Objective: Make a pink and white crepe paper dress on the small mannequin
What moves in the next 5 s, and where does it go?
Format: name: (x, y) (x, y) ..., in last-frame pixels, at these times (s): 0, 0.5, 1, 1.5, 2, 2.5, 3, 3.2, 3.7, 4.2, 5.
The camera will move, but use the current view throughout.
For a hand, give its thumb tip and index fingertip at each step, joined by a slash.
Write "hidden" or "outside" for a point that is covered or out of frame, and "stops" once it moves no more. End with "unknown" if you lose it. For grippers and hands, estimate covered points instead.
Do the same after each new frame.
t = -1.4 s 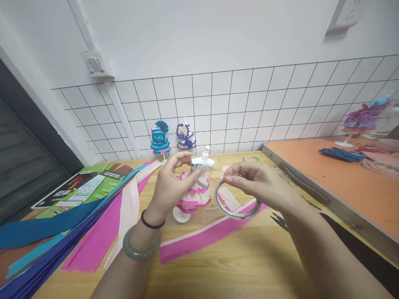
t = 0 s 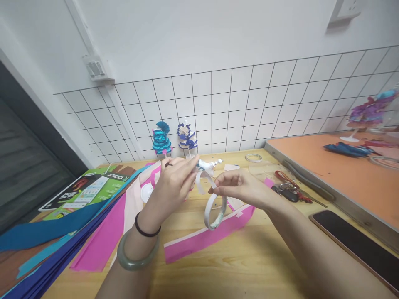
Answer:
small mannequin with pink and white dress: (192, 174) (187, 190) (190, 194) (191, 201) (192, 204) (191, 210) (188, 210) (190, 207) (189, 207) (195, 198) (203, 189)
roll of white double-sided tape: (216, 208) (221, 204) (227, 203) (232, 206) (230, 205) (228, 218) (225, 220) (219, 215) (217, 214) (220, 212) (231, 210)
left hand: (194, 173)/(204, 157) (192, 172)/(199, 156) (200, 172)/(198, 157) (201, 176)/(205, 167) (202, 180)/(208, 176) (201, 186)/(208, 185) (203, 189)/(210, 191) (203, 187)/(215, 190) (202, 185)/(205, 194) (202, 174)/(205, 166) (211, 180)/(206, 169)
right hand: (213, 190)/(215, 193) (208, 181)/(211, 191) (213, 177)/(219, 188) (214, 179)/(221, 186) (215, 187)/(219, 191) (214, 197)/(215, 186) (213, 201)/(206, 170) (211, 200)/(204, 171) (209, 202)/(201, 172) (210, 187)/(209, 165) (221, 182)/(220, 156)

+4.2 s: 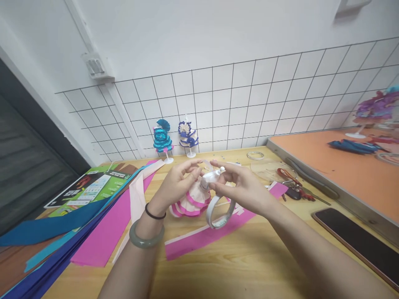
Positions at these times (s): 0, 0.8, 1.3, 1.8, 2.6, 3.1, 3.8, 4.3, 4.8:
small mannequin with pink and white dress: (196, 195) (203, 187) (201, 189) (200, 191) (201, 191) (203, 192) (209, 191) stops
roll of white double-sided tape: (221, 209) (231, 207) (234, 205) (230, 200) (235, 202) (231, 198) (231, 208) (234, 206) (234, 203)
left hand: (202, 171)/(205, 164) (212, 177)/(207, 167) (210, 179)/(204, 160) (210, 178)/(205, 160) (212, 178)/(208, 164) (211, 176)/(212, 165) (213, 178)/(216, 167) (218, 177)/(217, 169) (217, 180)/(216, 171)
right hand: (211, 185)/(209, 163) (221, 180)/(220, 153) (224, 176)/(224, 151) (223, 176)/(221, 150) (225, 175)/(221, 152) (225, 174)/(219, 153) (225, 176)/(218, 157) (223, 173)/(217, 159) (220, 177)/(219, 156)

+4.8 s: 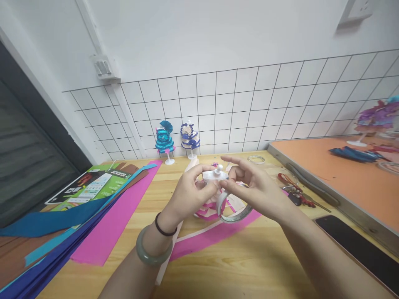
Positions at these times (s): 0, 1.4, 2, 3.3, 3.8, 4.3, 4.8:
small mannequin with pink and white dress: (212, 195) (215, 202) (212, 205) (208, 203) (208, 208) stops
roll of white double-sided tape: (235, 205) (259, 213) (255, 214) (249, 212) stops
pale cream crepe paper strip: (179, 224) (176, 212) (81, 196) (98, 172) (49, 251) stops
left hand: (218, 182)/(218, 173) (189, 192)/(186, 192) (85, 176)/(87, 178) (86, 180)/(88, 172) (170, 165)/(175, 161) (220, 172)/(225, 175) (223, 173)/(228, 167)
right hand: (222, 179)/(221, 158) (233, 187)/(231, 158) (230, 191)/(227, 162) (228, 190)/(225, 162) (229, 196)/(221, 164) (231, 199)/(219, 164) (231, 199)/(217, 163)

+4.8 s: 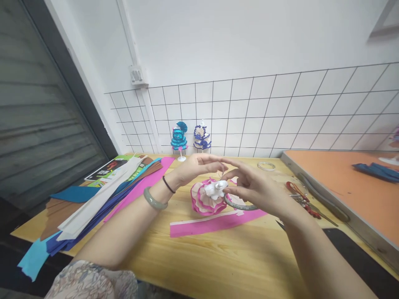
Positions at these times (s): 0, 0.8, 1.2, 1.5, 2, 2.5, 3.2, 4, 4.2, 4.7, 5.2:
small mannequin with pink and white dress: (209, 195) (214, 186) (214, 186) (212, 185) (213, 186) (216, 187) (205, 183) (193, 182) (189, 183) (189, 174) (191, 164)
roll of white double-sided tape: (243, 199) (244, 192) (243, 193) (242, 194) (245, 195) (242, 196) (245, 197) (226, 202) (226, 202) (225, 202) (225, 195)
left hand: (222, 166)/(228, 164) (186, 172)/(182, 167) (201, 195)/(198, 191) (246, 224)/(251, 222) (221, 213)/(223, 210) (224, 181)/(210, 156) (214, 177)/(204, 148) (199, 179)/(200, 150) (198, 178)/(195, 149) (200, 175)/(195, 147) (202, 168)/(201, 144)
right hand: (227, 188)/(220, 160) (229, 173)/(235, 151) (228, 174)/(234, 152) (229, 173)/(233, 152) (229, 175)/(231, 154) (228, 178)/(226, 157) (229, 178)/(228, 163) (217, 189)/(218, 194) (215, 190)/(217, 196) (214, 188)/(215, 196) (217, 183)/(217, 188)

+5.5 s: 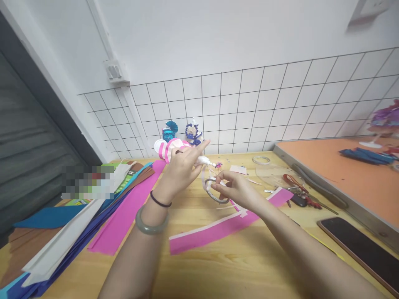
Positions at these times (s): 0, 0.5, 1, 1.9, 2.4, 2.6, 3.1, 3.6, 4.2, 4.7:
small mannequin with pink and white dress: (176, 150) (175, 158) (172, 155) (174, 155) (171, 160) (171, 159) (169, 163) (170, 163) (170, 165) (167, 163)
roll of white double-sided tape: (216, 189) (205, 189) (202, 192) (201, 194) (204, 191) (200, 194) (202, 198) (202, 201) (201, 200) (197, 202)
small thread snips: hidden (282, 222) (282, 222) (282, 222) (262, 215) (253, 211) (203, 180) (201, 179) (203, 179) (194, 181)
left hand: (201, 164)/(208, 142) (200, 170)/(214, 153) (197, 169)/(212, 152) (195, 169)/(209, 152) (196, 170)/(208, 152) (196, 170)/(209, 153) (195, 173)/(211, 155) (197, 174)/(213, 157) (196, 174)/(211, 157) (195, 170)/(207, 151)
right hand: (212, 185)/(217, 188) (203, 182)/(200, 179) (197, 180)/(196, 189) (275, 202)/(272, 202) unknown

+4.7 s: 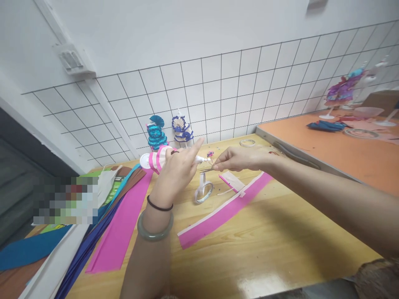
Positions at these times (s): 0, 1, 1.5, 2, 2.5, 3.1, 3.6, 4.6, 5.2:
small mannequin with pink and white dress: (164, 159) (178, 166) (184, 169) stops
roll of white double-sided tape: (203, 193) (203, 185) (204, 187) (202, 185) (203, 185) (204, 185) (229, 188) (242, 197) (243, 198)
small thread snips: (212, 169) (206, 165) (210, 167) (207, 167) (207, 167) (210, 170) (236, 168) (282, 183) (273, 181)
right hand: (213, 170)/(228, 171) (212, 165)/(215, 170) (215, 167)/(217, 170) (213, 166)/(217, 172) (214, 167)/(218, 172) (218, 168)/(222, 173) (244, 168)/(239, 170) (278, 191)/(269, 179) (271, 188)/(265, 178)

